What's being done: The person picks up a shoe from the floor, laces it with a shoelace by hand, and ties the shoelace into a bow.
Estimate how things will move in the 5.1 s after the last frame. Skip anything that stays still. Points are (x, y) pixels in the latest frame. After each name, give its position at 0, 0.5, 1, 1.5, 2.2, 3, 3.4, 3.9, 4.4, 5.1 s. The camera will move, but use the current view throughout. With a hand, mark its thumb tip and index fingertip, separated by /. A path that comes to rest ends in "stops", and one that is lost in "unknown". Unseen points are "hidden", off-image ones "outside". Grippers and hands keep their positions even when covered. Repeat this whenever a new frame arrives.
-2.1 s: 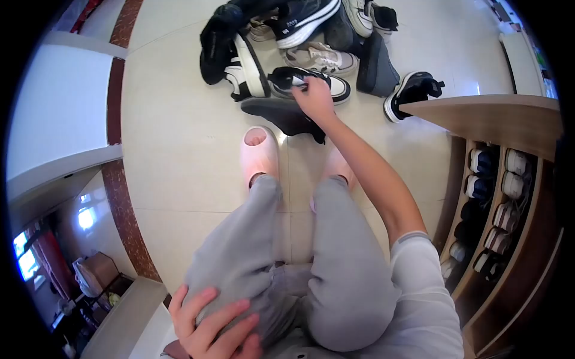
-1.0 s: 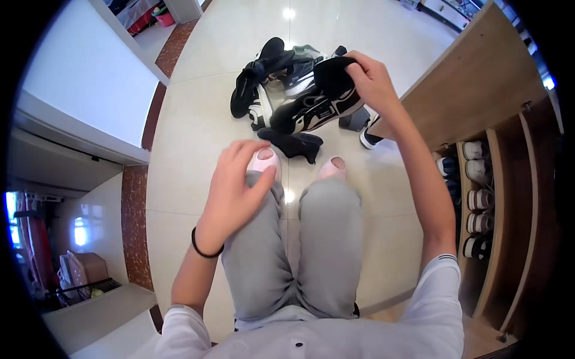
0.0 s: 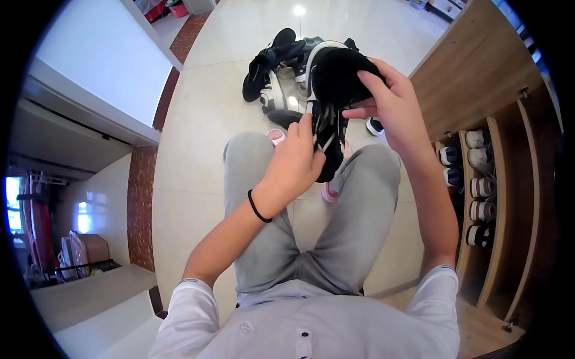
black and cream sneaker: (332, 103) (324, 112) (328, 141) (327, 142) (332, 140) (328, 137) (329, 143) stops
white shoelace: (327, 135) (325, 152) (323, 169) hidden hidden (337, 193) (315, 243) (314, 209) (343, 237) (301, 232)
left hand: (316, 147)/(312, 119) (323, 152)/(316, 149) (305, 154)/(303, 144) (307, 157)/(308, 148) (332, 188)/(326, 176) (323, 206)/(322, 201) (201, 229)/(193, 237) (157, 181)/(149, 196) (157, 182)/(151, 197) (235, 220)/(232, 218)
right hand: (356, 71)/(342, 68) (341, 103)/(330, 92) (356, 152)/(345, 130) (342, 165)/(328, 143) (355, 147)/(350, 131) (353, 176)/(348, 159) (421, 237)/(430, 236) (472, 197)/(468, 209) (454, 212)/(457, 219) (406, 204)/(406, 201)

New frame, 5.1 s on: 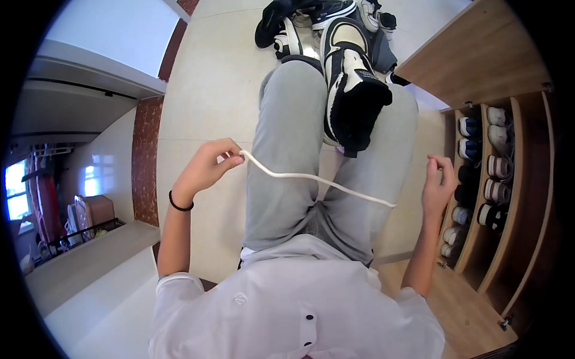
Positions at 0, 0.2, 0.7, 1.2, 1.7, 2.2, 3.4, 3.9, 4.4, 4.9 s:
black and cream sneaker: (352, 83) (352, 83) (352, 83) (352, 83) (352, 83) (349, 69) (350, 70) (346, 66) (343, 69) (337, 69)
white shoelace: (314, 178) (300, 171) (339, 190) (383, 178) (387, 168) (396, 75) (373, 74) (368, 76) (346, 66) (348, 65)
left hand: (241, 160)/(237, 159) (239, 163)/(232, 157) (286, 193)/(279, 180) (327, 184)/(324, 171) (357, 171)/(363, 159) (348, 99)/(361, 86) (348, 139)/(354, 126) (343, 147)/(342, 134) (339, 82)/(329, 48) (325, 83)/(323, 52)
right hand: (430, 161)/(430, 158) (335, 190)/(341, 173) (364, 204)/(365, 203) (421, 182)/(428, 178) (386, 175)/(393, 165) (401, 77)/(396, 74) (364, 75)/(364, 67) (359, 77)/(362, 70) (353, 74)/(355, 65) (340, 70)/(343, 64)

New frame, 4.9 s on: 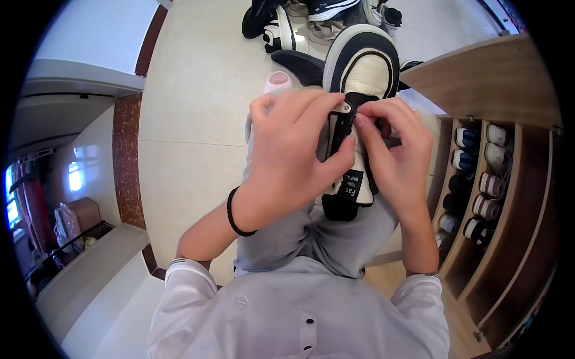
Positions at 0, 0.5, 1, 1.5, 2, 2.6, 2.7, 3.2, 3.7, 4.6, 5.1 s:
white shoelace: (371, 118) (375, 119) (379, 119) (380, 117) (372, 114) (361, 109) (359, 108) (355, 107) (343, 104) (334, 102) (338, 100)
left hand: (337, 139)/(342, 100) (325, 108)/(328, 98) (335, 105)/(326, 97) (352, 108)/(323, 109) (316, 86)/(299, 104) (208, 51)/(211, 101) (193, 51)/(193, 98) (126, 80)/(129, 100) (110, 110)/(117, 102) (111, 164)/(113, 169) (127, 137)/(132, 144)
right hand: (358, 121)/(364, 115) (356, 117)/(362, 111) (357, 116)/(366, 101) (394, 125)/(400, 119) (398, 137)/(409, 132) (436, 121)/(428, 135) (438, 120)/(429, 134) (456, 118)/(442, 134) (475, 129)/(460, 143) (454, 160)/(450, 173) (438, 185)/(434, 194)

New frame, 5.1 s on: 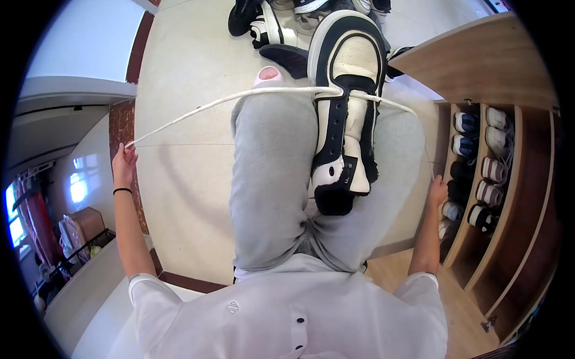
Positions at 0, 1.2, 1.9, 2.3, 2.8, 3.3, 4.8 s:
black and cream sneaker: (349, 112) (349, 112) (349, 112) (349, 112) (340, 124) (341, 126) (356, 126)
white shoelace: (328, 91) (379, 106) (367, 128) (359, 136) (353, 134) (356, 147) (369, 160)
left hand: (121, 144)/(126, 151) (362, 73)/(368, 59) (359, 79)/(377, 82) (370, 97)/(379, 89) (347, 93)/(371, 94) (355, 114)/(354, 104) (357, 118)/(353, 110)
right hand: (438, 172)/(435, 182) (423, 125)/(423, 123) (381, 188)/(390, 174) (358, 172)/(378, 171) (355, 176)/(374, 146) (383, 133)/(390, 125) (385, 113)/(379, 96)

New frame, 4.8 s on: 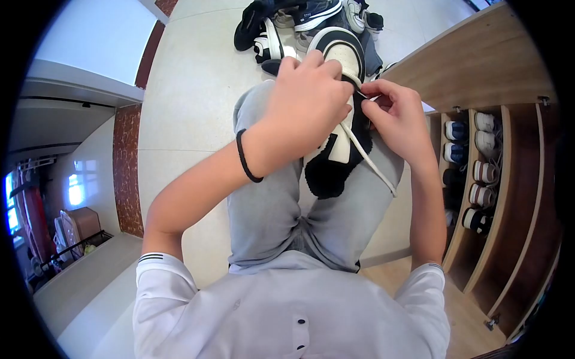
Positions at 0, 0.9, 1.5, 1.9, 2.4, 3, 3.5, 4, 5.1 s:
black and cream sneaker: (345, 121) (344, 125) (349, 130) (348, 135) (351, 142) (349, 146) (346, 152) (350, 155) (337, 126)
white shoelace: (355, 142) (353, 146) (349, 171) (352, 156) (357, 160) (351, 166) (351, 169) (349, 174) (357, 162)
left hand: (342, 107)/(339, 100) (343, 109)/(335, 106) (330, 128)/(351, 118) (343, 113)/(343, 106) (345, 113)/(348, 104) (340, 118)/(339, 112) (344, 112)/(344, 111) (338, 125)/(339, 119) (317, 318)/(306, 311)
right hand: (366, 103)/(361, 91) (366, 106)/(362, 92) (379, 128)/(373, 107) (375, 123)/(367, 100) (373, 126)/(370, 101) (367, 129)/(368, 102) (367, 127)/(368, 104) (364, 130)/(366, 101) (357, 166)/(355, 135)

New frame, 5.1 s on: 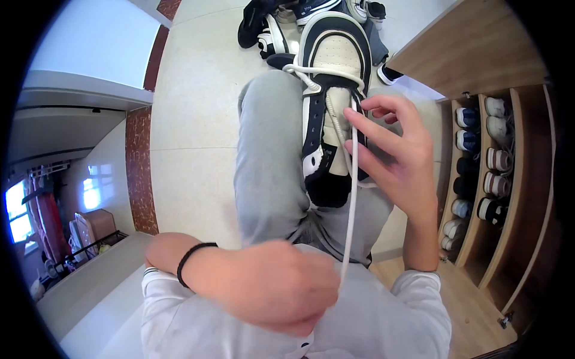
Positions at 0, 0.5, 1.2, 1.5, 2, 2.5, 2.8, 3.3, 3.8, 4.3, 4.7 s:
black and cream sneaker: (334, 109) (333, 116) (333, 116) (333, 116) (335, 121) (337, 122) (337, 126) (334, 129) (336, 121) (341, 236) (341, 236)
white shoelace: (354, 144) (348, 173) (343, 186) (347, 194) (330, 179) (337, 169) (342, 170) (339, 171) (380, 192) (424, 288) outside
left hand: (315, 310)/(302, 301) outside/(267, 352) (341, 216)/(321, 222) (344, 220)/(334, 217) (329, 104)/(328, 91) (334, 78)/(354, 72) (369, 81)/(376, 79) (328, 89)/(329, 81) (340, 191)/(338, 169) (282, 335)/(313, 249) unknown
right hand: (356, 148)/(349, 115) (348, 215)/(349, 210) (334, 306)/(319, 312) (359, 232)/(339, 231) (318, 210)/(328, 189) (324, 198)/(332, 200) (332, 199)/(338, 202) (328, 235)/(339, 237) (395, 258)/(399, 238) (528, 292)/(540, 231) unknown

